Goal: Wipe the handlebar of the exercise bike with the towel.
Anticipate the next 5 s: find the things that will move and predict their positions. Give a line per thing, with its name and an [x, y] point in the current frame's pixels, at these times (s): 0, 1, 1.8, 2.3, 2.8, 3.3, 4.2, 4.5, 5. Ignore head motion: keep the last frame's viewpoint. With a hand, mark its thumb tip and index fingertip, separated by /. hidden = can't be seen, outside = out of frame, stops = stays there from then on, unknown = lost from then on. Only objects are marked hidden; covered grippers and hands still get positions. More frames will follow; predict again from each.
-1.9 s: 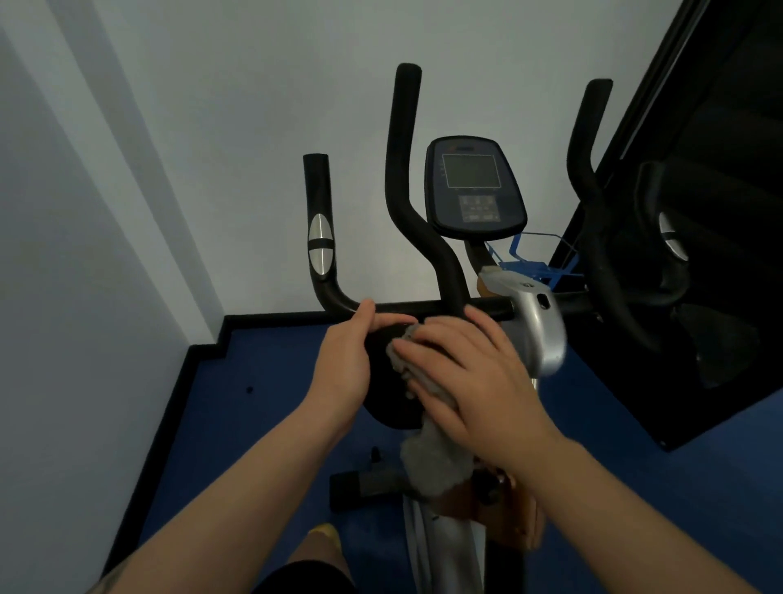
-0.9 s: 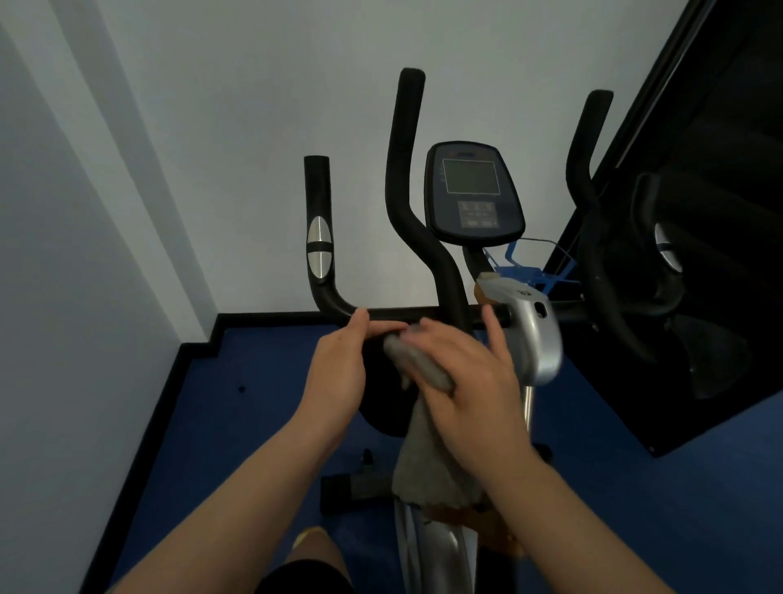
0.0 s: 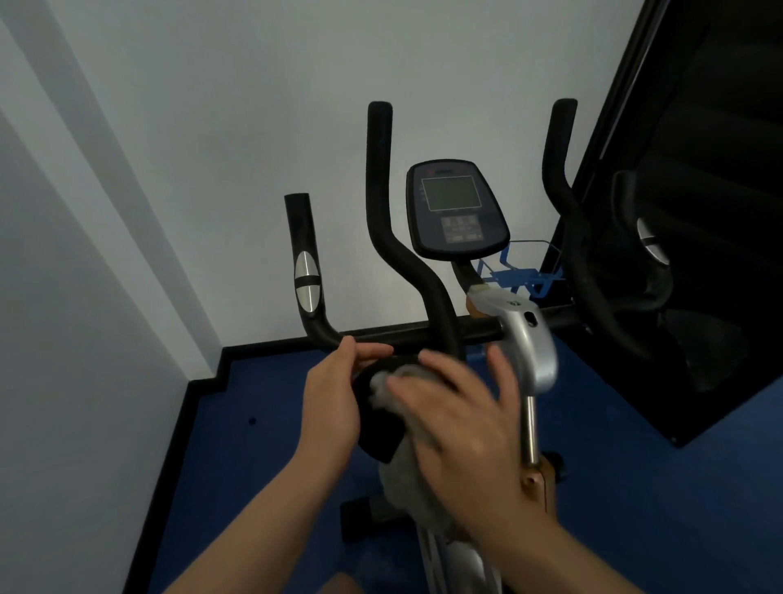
grey towel: [410, 447] [412, 375] [355, 371] [323, 373] [351, 356] [377, 353] [333, 356] [331, 352] [357, 359]
left hand: [350, 336]/[394, 351] [326, 298]/[335, 316] [327, 298]/[344, 300] [314, 290]/[340, 279] [317, 294]/[340, 284] [318, 292]/[339, 285] [318, 272]/[325, 237] [322, 273]/[330, 233] [318, 277]/[328, 244]
right hand: [411, 406]/[394, 379] [368, 319]/[346, 312] [342, 352]/[342, 330] [316, 347]/[343, 350] [358, 331]/[355, 323] [382, 358]/[383, 336] [333, 356]/[342, 355] [320, 350]/[330, 353] [370, 370]/[366, 339]

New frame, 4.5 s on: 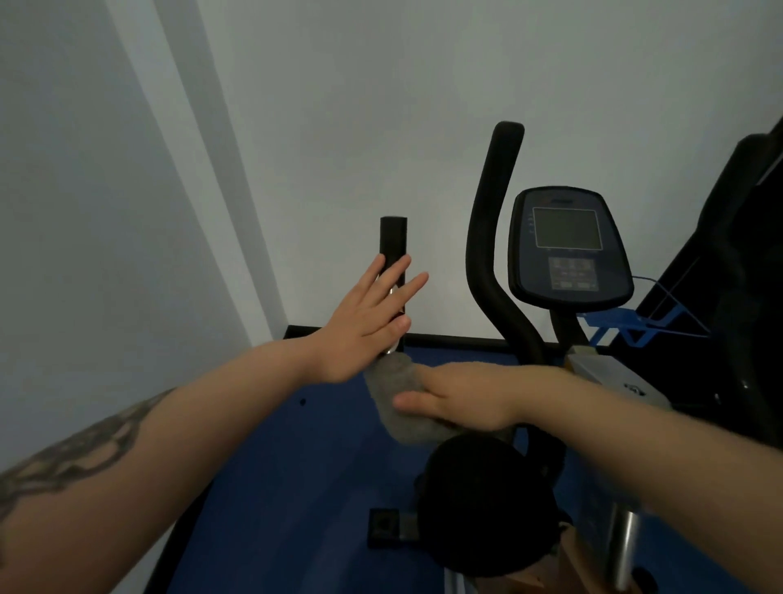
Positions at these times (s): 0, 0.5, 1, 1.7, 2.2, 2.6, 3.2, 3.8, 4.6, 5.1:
grey towel: [401, 399] [428, 413] [397, 402] [389, 301] [386, 312] [397, 327] [400, 320] [384, 311] [391, 325] [416, 414]
left hand: [407, 310]/[423, 266] [401, 313]/[419, 276] [398, 316]/[414, 274] [375, 274]/[390, 262] [360, 293]/[380, 299] [380, 301]/[399, 304] [374, 315]/[400, 303] [374, 325]/[400, 312] [356, 320]/[352, 310] [417, 329]/[436, 320]
right hand: [391, 399]/[398, 395] [442, 433]/[440, 388] [399, 394]/[404, 402] [390, 228]/[382, 224] [387, 248]/[380, 251] [386, 254]/[383, 250] [405, 219]/[385, 227] [363, 250]/[378, 233] [376, 316]/[378, 310] [403, 411]/[435, 404]

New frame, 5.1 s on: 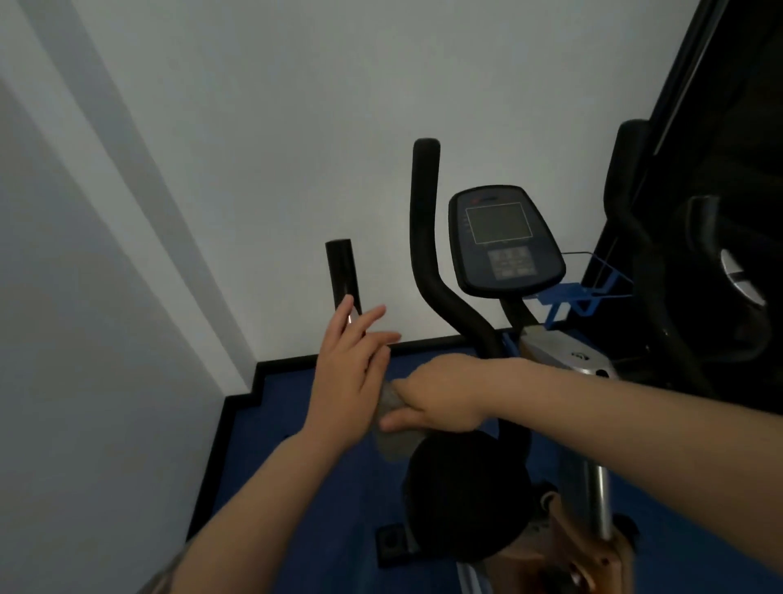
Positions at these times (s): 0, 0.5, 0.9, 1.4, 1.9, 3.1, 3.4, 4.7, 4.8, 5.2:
grey towel: [394, 423] [401, 433] [399, 426] [394, 419] [404, 381] [471, 367] [466, 364] [488, 357] [475, 338] [470, 325]
left hand: [380, 341]/[396, 329] [370, 344]/[395, 347] [372, 338]/[398, 324] [382, 329]/[396, 312] [370, 337]/[402, 325] [378, 329]/[388, 311] [374, 326]/[386, 309] [365, 328]/[394, 328] stops
right hand: [381, 422]/[410, 408] [365, 413]/[383, 421] [352, 402]/[366, 409] [365, 394]/[366, 393] [387, 340]/[396, 365] [478, 338]/[484, 295] [469, 314]/[462, 279] [475, 361]/[478, 321] [475, 314]/[468, 295] [457, 324]/[463, 306]

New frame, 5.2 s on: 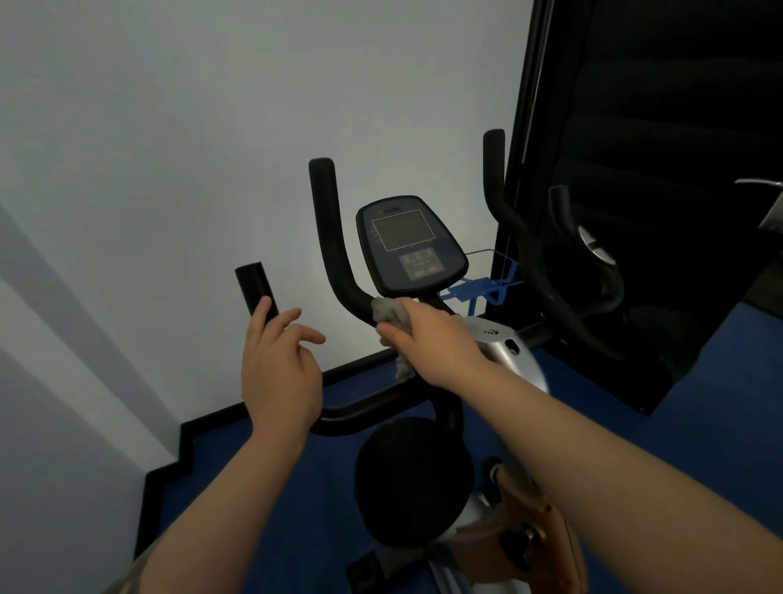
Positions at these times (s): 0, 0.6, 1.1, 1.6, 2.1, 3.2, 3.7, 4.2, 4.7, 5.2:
grey towel: [393, 325] [428, 361] [423, 351] [366, 316] [369, 326] [356, 316] [357, 298] [352, 331] [367, 356] [351, 297]
left hand: [290, 347]/[321, 344] [306, 371]/[326, 360] [321, 361]/[318, 332] [273, 293]/[254, 238] [271, 285]/[231, 242] stops
right hand: [380, 326]/[384, 309] [425, 361]/[415, 327] [418, 350]/[406, 316] [345, 219]/[336, 245] [341, 250]/[335, 272] [347, 300]/[356, 278] [349, 318]/[366, 260] [342, 326]/[357, 324] [361, 300]/[383, 305] [335, 220]/[335, 216]

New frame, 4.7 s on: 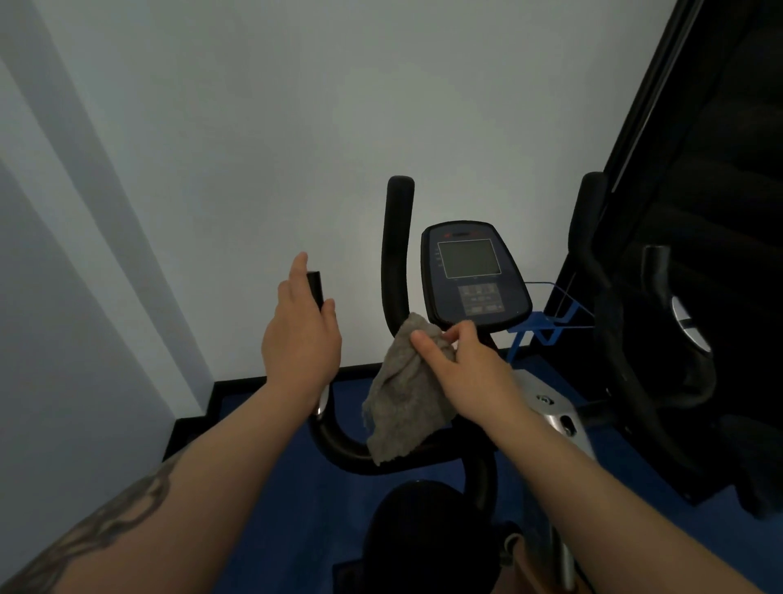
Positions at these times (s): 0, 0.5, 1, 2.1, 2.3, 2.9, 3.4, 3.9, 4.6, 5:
grey towel: [405, 392] [402, 329] [386, 326] [407, 368] [408, 364] [434, 391] [474, 471] [409, 513] [417, 532] [441, 536]
left hand: [324, 297]/[298, 252] [325, 295]/[299, 249] [326, 295]/[300, 251] [324, 312]/[287, 261] [346, 372]/[316, 304] [340, 378]/[349, 326] [369, 414]/[369, 377] [366, 482]/[396, 460] [359, 488]/[394, 477] [364, 481]/[410, 489]
right hand: [412, 334]/[433, 340] [404, 246]/[404, 240] [382, 300]/[405, 312] [400, 363]/[428, 343] [413, 357]/[427, 330] [454, 394]/[452, 346] [504, 473]/[472, 447] [429, 505]/[411, 458] [444, 566]/[434, 549] outside/[398, 557]

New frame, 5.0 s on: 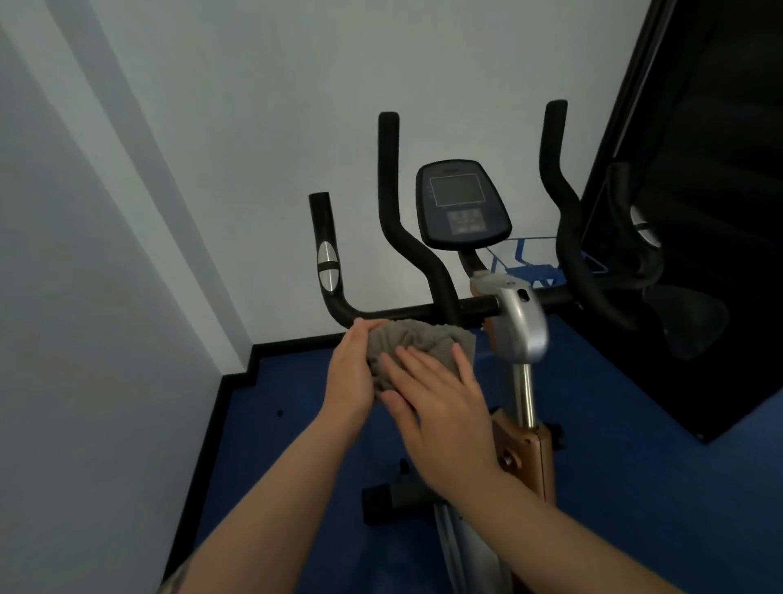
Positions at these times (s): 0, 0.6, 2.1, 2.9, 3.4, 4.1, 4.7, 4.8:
grey towel: [414, 345] [407, 344] [399, 312] [397, 316] [484, 274] [414, 271] [392, 260] [385, 251]
left hand: [361, 319]/[396, 328] [360, 313]/[398, 328] [357, 305]/[393, 319] [358, 304]/[373, 301] [341, 263]/[353, 256] [342, 254]/[341, 208] [340, 261]/[349, 222] [339, 262]/[349, 224]
right hand: [389, 386]/[386, 364] [393, 369]/[392, 366] [399, 316]/[403, 316] [402, 318]/[400, 317] [501, 239]/[477, 235] [419, 284]/[433, 237] [389, 236]/[408, 242] [383, 232]/[401, 237]

